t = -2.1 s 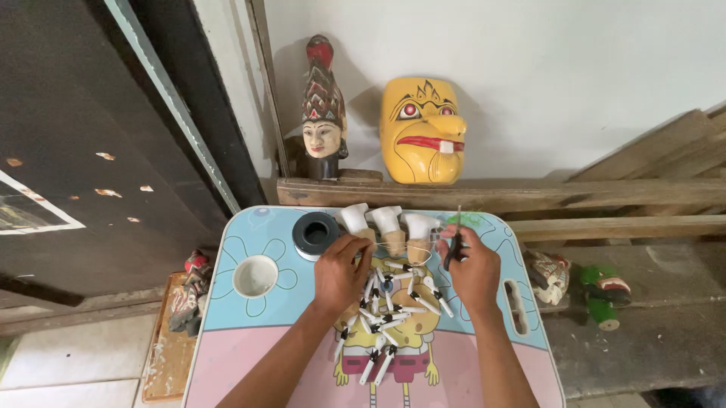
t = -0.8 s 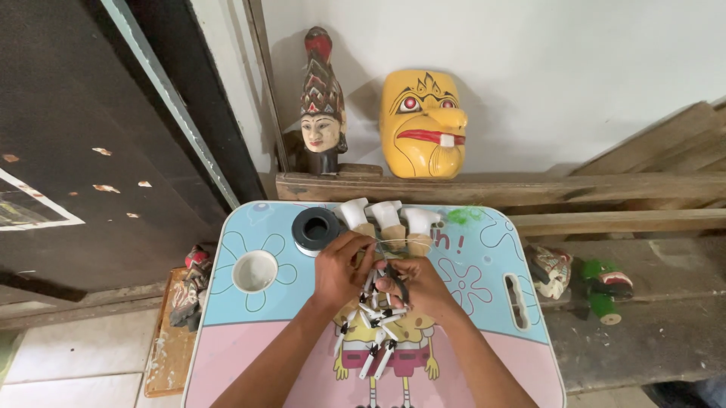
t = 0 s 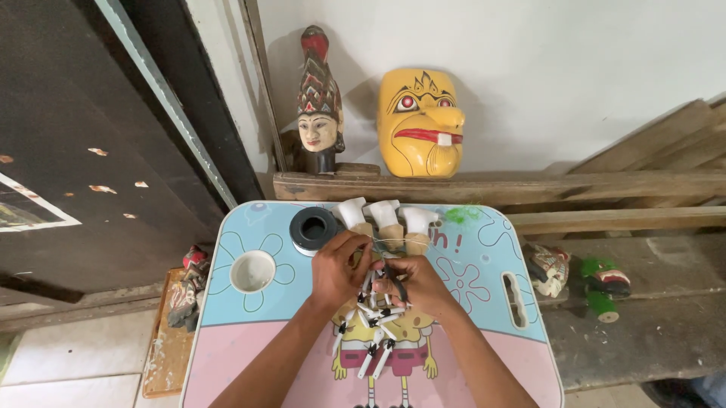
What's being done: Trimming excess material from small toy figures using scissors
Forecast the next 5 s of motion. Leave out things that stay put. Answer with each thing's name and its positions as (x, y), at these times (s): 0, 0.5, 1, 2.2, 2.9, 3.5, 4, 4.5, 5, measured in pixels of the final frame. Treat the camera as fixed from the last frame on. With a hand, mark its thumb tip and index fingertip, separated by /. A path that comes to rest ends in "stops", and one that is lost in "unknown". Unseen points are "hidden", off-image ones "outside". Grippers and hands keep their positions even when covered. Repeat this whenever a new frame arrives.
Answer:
black-handled scissors: (391, 275) (391, 275) (391, 276) (389, 275) (389, 276) (390, 275) (401, 265) (398, 265) (410, 257)
thin white string: (400, 239) (401, 240) (400, 239) (401, 240) (400, 240) (399, 242) (382, 246) (381, 248) (388, 247)
left hand: (369, 245)/(370, 245) (369, 245)/(370, 245) (367, 242)/(367, 242) (370, 245)/(370, 244) (367, 242)/(369, 242) (363, 239)/(366, 238) (376, 252)/(383, 255) stops
right hand: (374, 286)/(372, 270) (372, 288)/(372, 273) (373, 287)/(372, 272) (372, 289)/(371, 273) (373, 292)/(373, 278) (375, 291)/(373, 272) (381, 259)/(385, 243) (386, 257)/(385, 246) (397, 250)/(399, 241)

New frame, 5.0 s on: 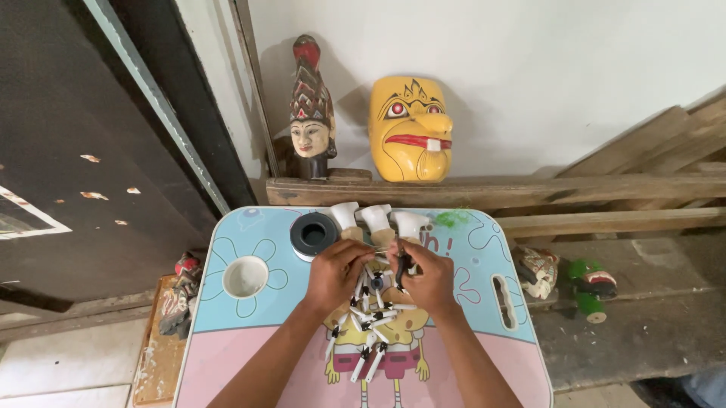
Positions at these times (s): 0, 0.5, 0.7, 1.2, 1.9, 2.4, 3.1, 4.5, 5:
black-handled scissors: (402, 260) (417, 253) (416, 253) (424, 250) (439, 243) (443, 242) (446, 239) (387, 280) (385, 275)
black spool of white string: (313, 236) (313, 236) (311, 236) (287, 222) (291, 227) stops
thin white string: (380, 250) (385, 249) (382, 249) (386, 246) (392, 245) stops
left hand: (372, 255)/(376, 256) (369, 252)/(368, 252) (368, 253)/(366, 254) (359, 249)/(360, 251) (362, 245)/(363, 246) (363, 246)/(364, 247) (362, 245)/(363, 247) (365, 250)/(365, 252) (367, 250)/(367, 252)
right hand: (389, 253)/(390, 245) (399, 253)/(403, 239) (399, 254)/(403, 239) (410, 251)/(413, 235) (417, 248)/(424, 233) (422, 247)/(429, 233) (426, 245)/(433, 235) (366, 286)/(366, 278) (365, 282)/(366, 277)

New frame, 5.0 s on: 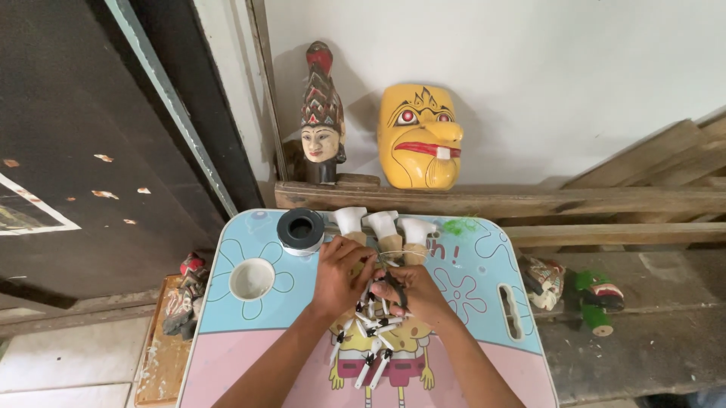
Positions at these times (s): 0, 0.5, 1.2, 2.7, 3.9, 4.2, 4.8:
black-handled scissors: (391, 281) (391, 283) (391, 283) (389, 284) (398, 264) (398, 260) (449, 269)
left hand: (374, 256)/(374, 257) (373, 253)/(373, 255) (371, 253)/(370, 254) (369, 252)/(371, 254) (402, 298)/(383, 238) (391, 290)/(380, 235) (367, 253)/(374, 245)
right hand: (371, 287)/(372, 282) (370, 289)/(372, 282) (370, 293)/(372, 286) (371, 298)/(369, 282) (380, 279)/(393, 248) (385, 287)/(391, 250) (452, 280)/(450, 271)

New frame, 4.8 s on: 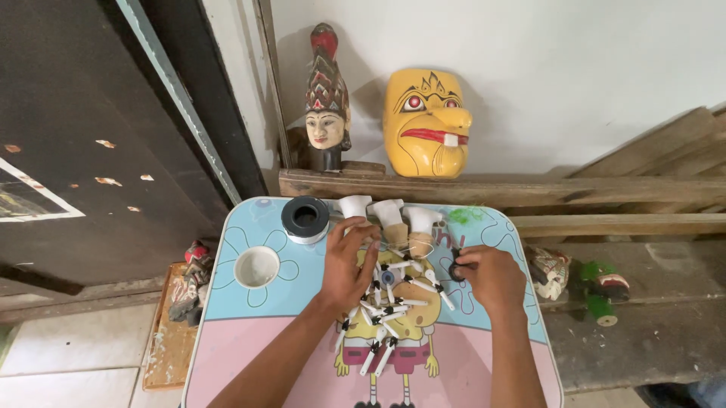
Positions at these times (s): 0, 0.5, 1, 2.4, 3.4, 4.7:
thin white string: (402, 246) (406, 251) (410, 256) (422, 270) (424, 272) (431, 254)
left hand: (374, 242)/(380, 235) (398, 268)/(397, 259) (397, 271)/(395, 262) (397, 264)/(400, 247) (397, 262)/(403, 244) (393, 252)/(396, 252)
right hand: (459, 271)/(457, 262) (425, 265)/(424, 257) (418, 273)/(425, 259) (411, 261)/(410, 247) (405, 259)/(404, 254) (418, 258)/(422, 242)

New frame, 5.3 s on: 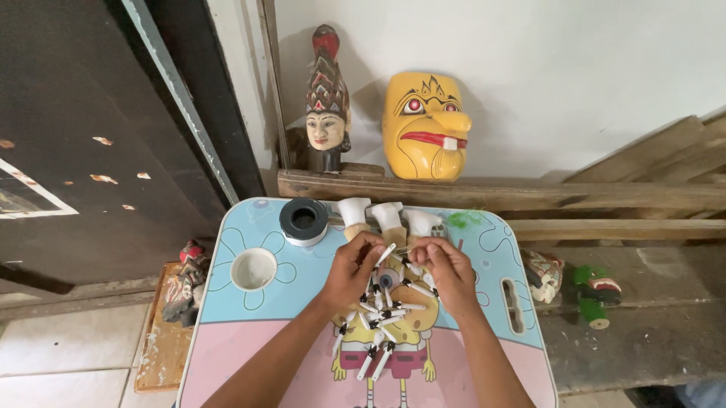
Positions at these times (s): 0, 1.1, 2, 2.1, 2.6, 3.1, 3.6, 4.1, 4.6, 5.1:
thin white string: (406, 249) (396, 254) hidden hidden hidden (390, 251) (398, 249) (399, 239) (399, 240) (396, 253)
left hand: (380, 247)/(385, 251) (374, 238)/(379, 241) (374, 239)/(379, 242) (374, 238)/(380, 240) (374, 239)/(380, 242) (369, 237)/(376, 242) (377, 242)/(381, 246) stops
right hand: (432, 248)/(416, 241) (400, 259)/(402, 256) (392, 263)/(393, 260) (383, 268)/(385, 266) (387, 268)/(392, 269) (398, 256)/(395, 253) (411, 252)/(406, 251) (402, 250)/(400, 248) (410, 252)/(406, 246) (406, 265)/(405, 265)

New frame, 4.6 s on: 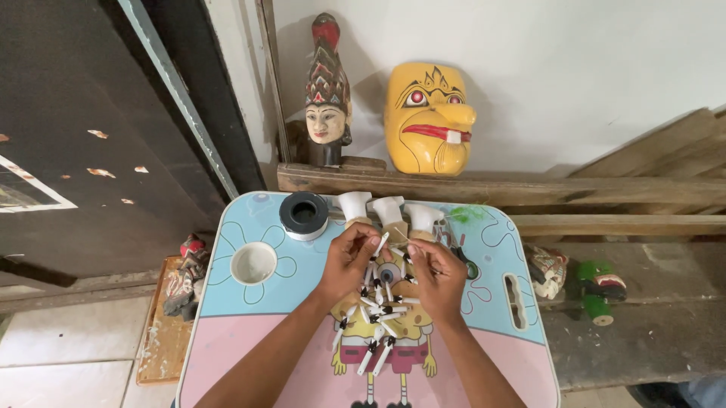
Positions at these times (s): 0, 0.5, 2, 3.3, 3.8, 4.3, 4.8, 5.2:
thin white string: (400, 236) (397, 250) (404, 259) (397, 251) (394, 252) (389, 255) (393, 249) (398, 244)
small white puppet arm piece: (381, 243) (380, 242) (388, 250) (389, 248) (391, 249) (390, 250) (379, 243) (394, 252)
right hand: (411, 248)/(407, 242) (407, 262)/(406, 261) (406, 250)/(402, 247) (404, 252)/(398, 251) (395, 262)/(395, 234) (392, 262)/(393, 256) (405, 253)/(403, 256) (405, 248)/(404, 252)

